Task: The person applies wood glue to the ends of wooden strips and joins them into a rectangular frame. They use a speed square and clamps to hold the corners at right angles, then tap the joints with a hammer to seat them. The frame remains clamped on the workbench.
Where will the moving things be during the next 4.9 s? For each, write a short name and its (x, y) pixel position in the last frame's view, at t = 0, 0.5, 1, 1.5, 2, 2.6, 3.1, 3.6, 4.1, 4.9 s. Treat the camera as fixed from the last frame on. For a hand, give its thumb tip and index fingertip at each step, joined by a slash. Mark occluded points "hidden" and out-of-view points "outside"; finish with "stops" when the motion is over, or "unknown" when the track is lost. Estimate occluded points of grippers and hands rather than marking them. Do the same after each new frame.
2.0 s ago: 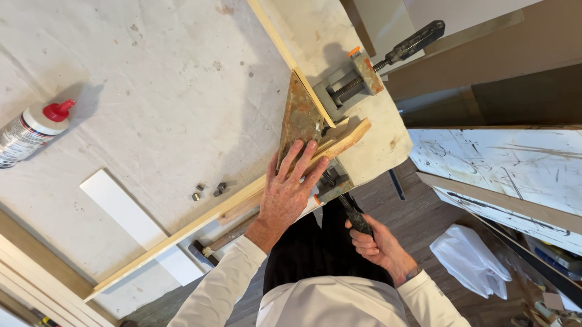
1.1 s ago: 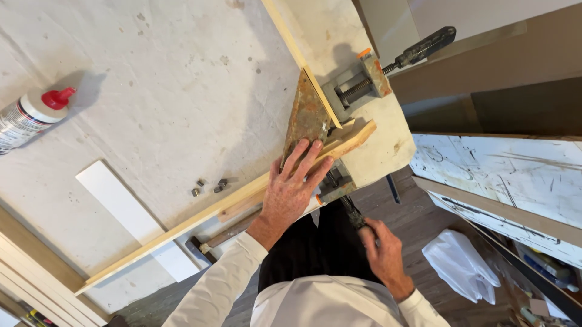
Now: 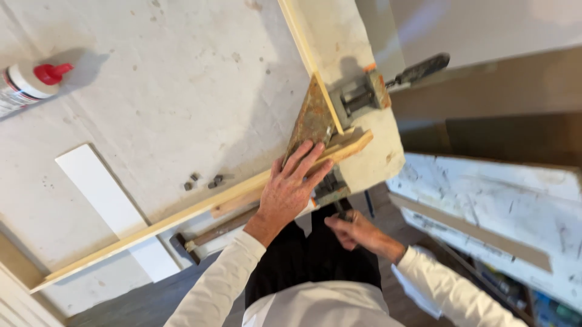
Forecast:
black clamp screw handle: (344, 215) (348, 239) stops
black clamp screw handle: (422, 70) (422, 70) (422, 70) (422, 70) (422, 70) (415, 83) (415, 83) (418, 84) (418, 85) (407, 89)
left hand: (313, 176)/(331, 166) (330, 173)/(336, 135) (331, 170)/(339, 132) (333, 163)/(341, 134) (334, 161)/(341, 135) (332, 166)/(336, 138) stops
right hand: (325, 226)/(343, 236) (281, 3)/(278, 8) (287, 19)/(278, 21) (291, 18)/(285, 18) (339, 43)/(329, 33) (426, 81)/(427, 73) (429, 83)/(418, 72) (425, 89)/(418, 74) (425, 96)/(420, 73) (400, 102)/(420, 85)

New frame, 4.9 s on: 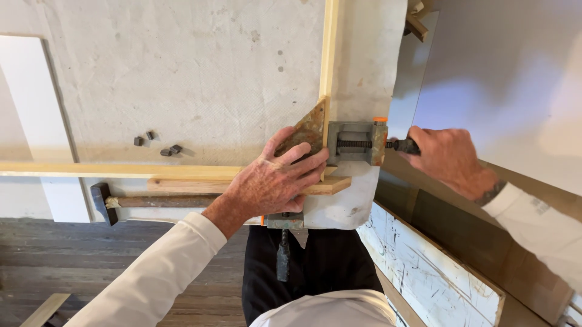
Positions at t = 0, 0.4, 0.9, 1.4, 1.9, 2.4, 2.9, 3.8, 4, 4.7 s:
black clamp screw handle: (283, 261) (283, 261) (283, 261) (283, 261) (283, 261) (283, 261) (282, 263) (288, 246) (284, 255) (290, 266)
long pine frame strip: (141, 172) (141, 172) (141, 172) (141, 172) (141, 172) (141, 172) (141, 172) (163, 166) (148, 165) (152, 169)
left hand: (302, 189)/(320, 164) (299, 191)/(317, 168) (303, 189)/(324, 164) (300, 188)/(323, 164) (305, 198)/(326, 166) outside (223, 220)/(224, 184) (227, 174)/(233, 163) (225, 172)/(231, 164) (227, 176)/(233, 167)
right hand: (397, 155)/(423, 150) (398, 160)/(416, 148) (404, 156)/(409, 143) (399, 161)/(413, 163) (412, 163)/(424, 147) outside/(366, 315) (297, 262)/(285, 251) (283, 246)/(289, 237) (283, 261)/(288, 250) (268, 195)/(328, 184)

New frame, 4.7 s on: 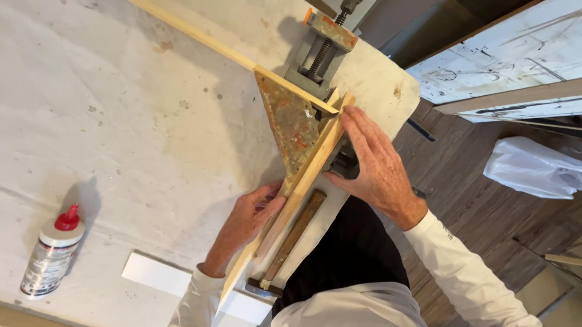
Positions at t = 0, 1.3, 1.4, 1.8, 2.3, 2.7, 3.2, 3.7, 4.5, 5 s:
short wood scrap with angled tip: (306, 178) (307, 182) (307, 182) (306, 183) (306, 184) (307, 185) (307, 187) (299, 195) stops
left hand: (285, 197)/(286, 186) (287, 194)/(293, 186) (288, 195)/(293, 186) (288, 195)/(292, 190) (288, 195)/(293, 192) (289, 198)/(292, 190) (288, 199)/(287, 203) (290, 195)/(293, 189) (288, 195)/(291, 184) (287, 196)/(288, 184)
right hand: (324, 173)/(342, 113) (335, 162)/(337, 127) (335, 162)/(337, 126) (336, 160)/(338, 123) (337, 158)/(338, 124) (341, 165)/(343, 125) (335, 170)/(342, 128) (316, 204)/(309, 199) (406, 204)/(415, 181) (408, 202)/(407, 183)

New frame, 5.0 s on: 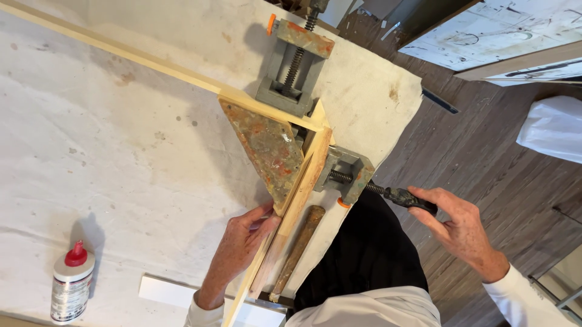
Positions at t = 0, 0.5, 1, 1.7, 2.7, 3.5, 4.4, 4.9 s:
black clamp screw handle: (409, 200) (413, 201) (402, 199) (409, 200) (409, 200) (409, 200) (400, 195) (393, 195)
left hand: (277, 220)/(280, 203) (277, 220)/(280, 207) (276, 219)/(280, 204) (275, 221)/(279, 201) (276, 220)/(279, 203) (280, 218)/(284, 202) (280, 218)/(280, 225) (279, 222)/(282, 204)
right hand: (413, 214)/(411, 192) (418, 195)/(399, 207) (393, 209)/(399, 190) (304, 126)/(321, 124) (312, 124)/(328, 127) (337, 125)/(355, 110) (389, 211)/(402, 189) (379, 208)/(408, 212)

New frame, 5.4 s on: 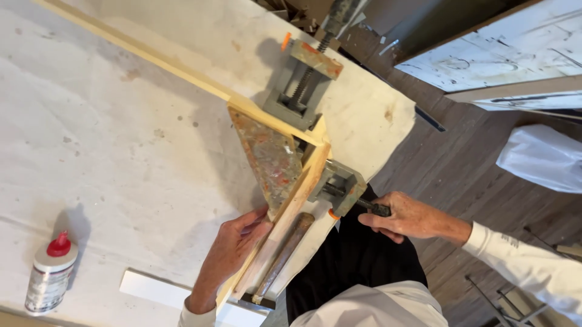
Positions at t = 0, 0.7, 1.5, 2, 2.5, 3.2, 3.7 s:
black clamp screw handle: (378, 210) (381, 210) (397, 217) stops
right hand: (360, 220)/(384, 228) (369, 226)/(393, 233) (315, 151)/(341, 128) (374, 127)/(364, 142) (356, 161)/(336, 112) (416, 168)/(385, 116) (473, 134)/(435, 120)

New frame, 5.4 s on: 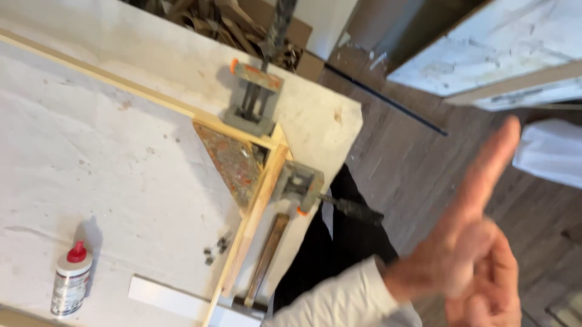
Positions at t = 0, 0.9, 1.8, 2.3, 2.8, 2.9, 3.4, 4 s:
black clamp screw handle: (358, 212) (358, 212) (358, 212) (358, 212) (358, 212) (358, 213) (358, 222) (348, 222)
black clamp screw handle: (280, 25) (280, 25) (280, 25) (280, 25) (280, 25) (280, 25) (293, 46) (295, 7)
left hand: (478, 228)/(506, 139) (255, 226)/(217, 211) (284, 203)/(249, 178) (342, 262)/(321, 210) outside outside/(291, 304) (355, 195)/(367, 220) (345, 212)/(343, 219)
right hand: (467, 281)/(491, 222) (280, 190)/(286, 134) (302, 119)/(299, 104) (391, 200)/(363, 206) outside outside (291, 65)/(307, 37) (313, 29)/(303, 15)

